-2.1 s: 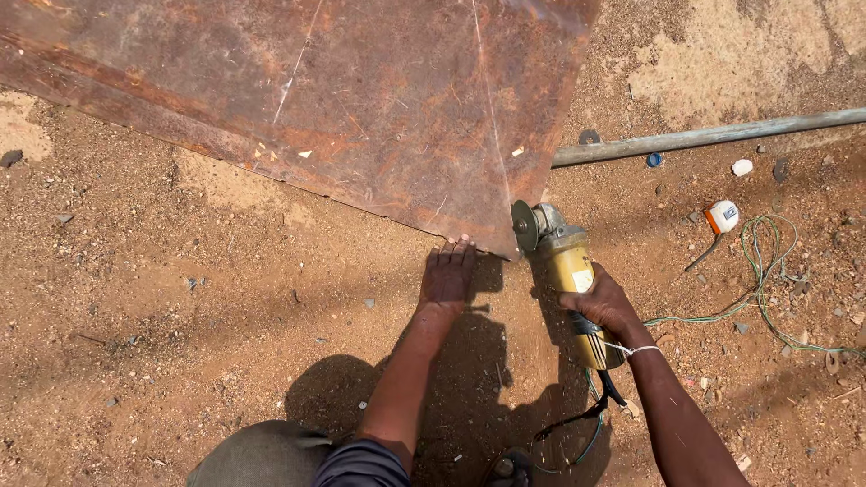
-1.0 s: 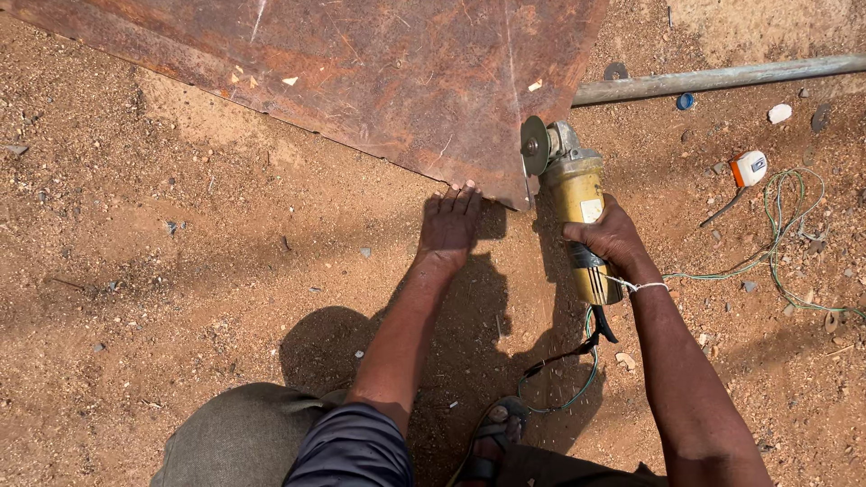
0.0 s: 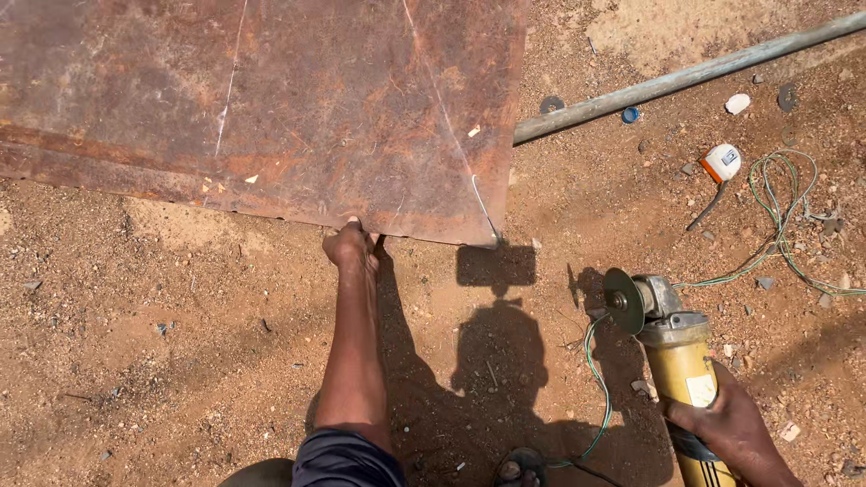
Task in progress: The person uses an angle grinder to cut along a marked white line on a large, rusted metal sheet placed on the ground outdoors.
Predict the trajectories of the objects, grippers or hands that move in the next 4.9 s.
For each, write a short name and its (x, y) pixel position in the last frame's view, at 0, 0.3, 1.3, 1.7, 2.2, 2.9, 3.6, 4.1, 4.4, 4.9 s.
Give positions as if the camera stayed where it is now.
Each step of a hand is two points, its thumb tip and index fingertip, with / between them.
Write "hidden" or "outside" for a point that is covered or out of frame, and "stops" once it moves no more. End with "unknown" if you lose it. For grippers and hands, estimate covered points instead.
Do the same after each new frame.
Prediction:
yellow angle grinder: (677, 365) (696, 422) (679, 432) (749, 318) (660, 154) (635, 143) (623, 131) (619, 120) (610, 118) (622, 91)
large rusted metal sheet: (264, 95) (284, 64) outside stops
left hand: (358, 215)/(360, 219) (414, 174)/(410, 176) outside (572, 459)/(554, 431) (623, 315)/(596, 289) (530, 354)/(515, 341) (410, 177)/(381, 119) (412, 124)/(385, 61) (410, 121)/(382, 62) (412, 108)/(383, 47)
right hand: (662, 405)/(683, 371) (672, 455)/(696, 418) (667, 475)/(683, 438) (734, 364)/(748, 317) (662, 202)/(673, 168) (633, 186)/(640, 154) (620, 172)/(633, 142) (610, 154)/(629, 120) (608, 153)/(624, 119) (619, 132)/(636, 99)

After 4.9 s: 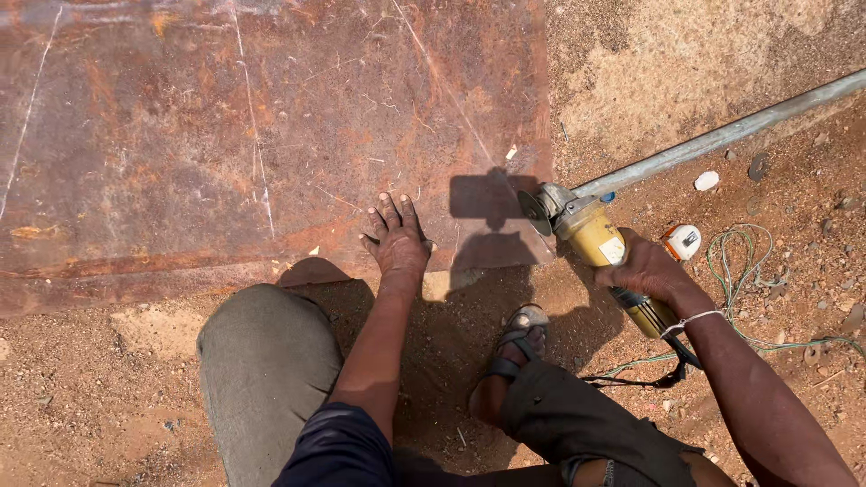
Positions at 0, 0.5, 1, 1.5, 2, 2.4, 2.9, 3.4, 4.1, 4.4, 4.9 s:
yellow angle grinder: (597, 242) (601, 242) (601, 238) (598, 230) (594, 219) (591, 212) (591, 201) (587, 191) (580, 183) (576, 177) (571, 168)
left hand: (432, 246)/(403, 198) (434, 240)/(406, 189) (433, 239)/(408, 187) (436, 238)/(406, 185) (436, 237)/(410, 188) (437, 234)/(413, 187) (443, 234)/(412, 181) stops
right hand: (596, 284)/(607, 240) (599, 281)/(613, 234) (598, 275)/(612, 237) (594, 271)/(614, 225) (591, 259)/(611, 213) (590, 253)/(608, 211) (588, 241)/(609, 202) (586, 232)/(602, 191) (580, 223)/(598, 185) (575, 218)/(590, 183) (571, 208)/(587, 168)

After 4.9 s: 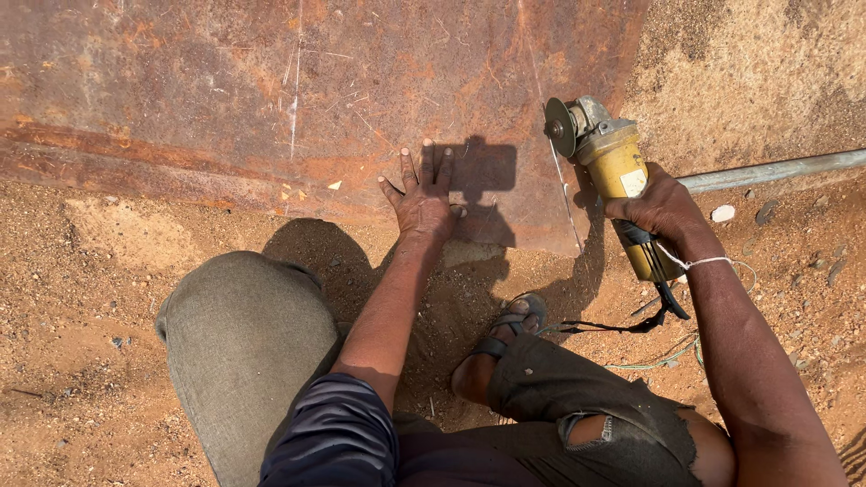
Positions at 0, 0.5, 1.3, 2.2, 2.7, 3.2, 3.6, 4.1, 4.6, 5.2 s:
yellow angle grinder: (616, 172) (613, 157) (606, 125) (605, 134) (618, 191) (626, 222) (628, 218) (616, 135) (607, 77) (612, 27)
left hand: (465, 212)/(449, 150) (465, 211)/(447, 149) (461, 213)/(447, 149) (459, 217)/(448, 151) (460, 217)/(446, 152) (459, 217)/(447, 150) (463, 213)/(447, 151) (462, 201)/(451, 136) (458, 198)/(450, 133) (468, 186)/(453, 118)
right hand: (608, 213)/(628, 176) (604, 198)/(629, 165) (595, 169)/(620, 139) (598, 177)/(620, 141) (613, 233)/(636, 202) (617, 262)/(642, 222) (617, 258)/(641, 226) (607, 179)/(625, 153) (595, 121)/(618, 94) (598, 76)/(623, 44)

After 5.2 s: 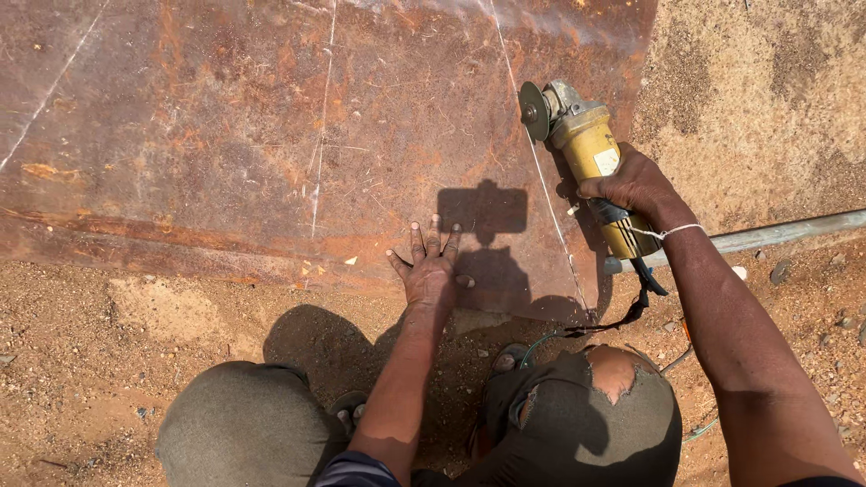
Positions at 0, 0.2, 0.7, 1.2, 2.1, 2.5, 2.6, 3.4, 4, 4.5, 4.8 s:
yellow angle grinder: (591, 152) (589, 138) (587, 94) (587, 31) outside outside outside outside outside outside outside
left hand: (473, 285)/(457, 224) (475, 282)/(457, 224) (446, 243)/(442, 195) (402, 188)/(374, 142) (428, 154)/(396, 95) (437, 135)/(408, 71) (441, 127)/(412, 63) (444, 106)/(411, 45) (447, 103)/(410, 38) (459, 93)/(409, 28) (468, 89)/(410, 26)
right hand: (582, 194)/(603, 162) (580, 181)/(604, 151) (577, 138)/(598, 107) (580, 76)/(599, 54) (580, 29)/(603, 0) (573, 13)/outside outside outside outside outside outside

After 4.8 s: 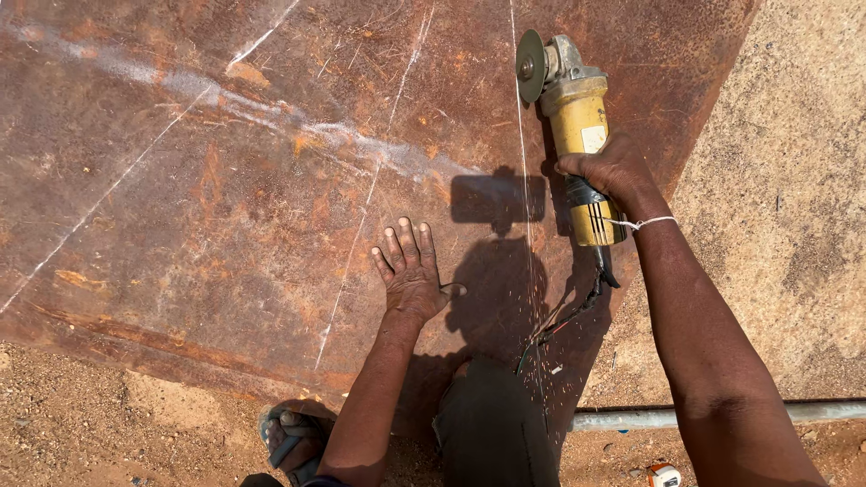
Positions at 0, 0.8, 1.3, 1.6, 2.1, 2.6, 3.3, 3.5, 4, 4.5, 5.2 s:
yellow angle grinder: (578, 127) (586, 76) (584, 35) (582, 5) outside outside outside outside outside outside outside
left hand: (464, 288)/(421, 225) (469, 277)/(423, 220) (460, 220)/(404, 168) (459, 217)/(406, 164) (459, 210)/(406, 160) (459, 206)/(408, 157) (461, 202)/(413, 152) (462, 199)/(414, 148) (465, 199)/(415, 144) (466, 195)/(417, 145) (444, 182)/(419, 148)
right hand: (561, 168)/(579, 158) (565, 122)/(589, 111) (564, 81)/(591, 58) (561, 53)/(592, 27) (560, 9)/outside outside outside outside outside outside outside

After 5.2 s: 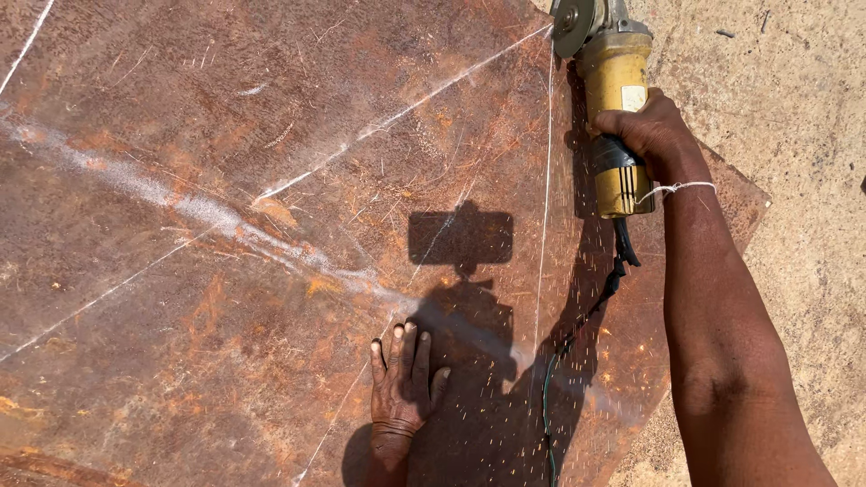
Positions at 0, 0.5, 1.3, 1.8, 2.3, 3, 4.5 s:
yellow angle grinder: (614, 88) (618, 80) (620, 78) (618, 86) (615, 106) (612, 111) (608, 142)
right hand: (596, 127)/(612, 107) (595, 120)/(612, 95) (601, 121)/(626, 98) (599, 126)/(624, 106) (599, 144)/(622, 125) (593, 148)/(610, 129) (590, 179)/(607, 157)

